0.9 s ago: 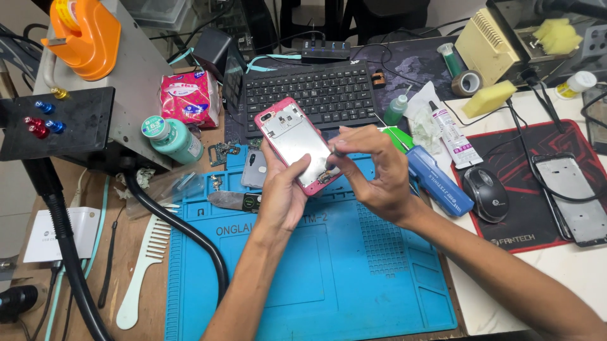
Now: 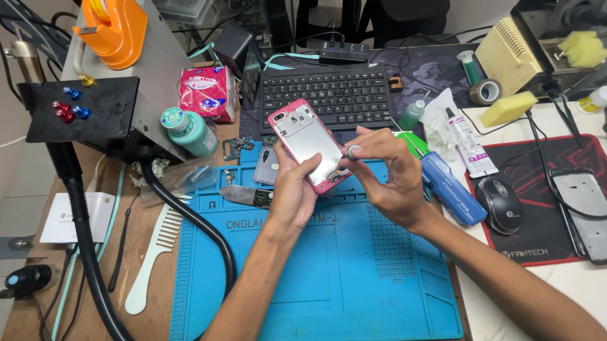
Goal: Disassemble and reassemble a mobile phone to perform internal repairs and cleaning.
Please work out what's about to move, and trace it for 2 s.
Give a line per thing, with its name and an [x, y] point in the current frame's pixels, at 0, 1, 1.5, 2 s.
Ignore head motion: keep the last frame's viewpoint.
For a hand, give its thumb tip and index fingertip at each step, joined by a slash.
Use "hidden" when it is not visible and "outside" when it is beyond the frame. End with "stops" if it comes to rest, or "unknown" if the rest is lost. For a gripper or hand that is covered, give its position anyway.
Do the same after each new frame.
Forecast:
pink phone with open back: [308, 146] [347, 149] [399, 103] [400, 100]
small precision screwdriver: [351, 154] [380, 164] [427, 132] [430, 128]
left hand: [317, 155]/[292, 130] [345, 152]/[342, 132] [295, 158]/[298, 156] [298, 160]/[301, 158]
right hand: [344, 160]/[354, 151] [363, 170]/[361, 162] [410, 125]/[408, 122] [413, 122]/[408, 121]

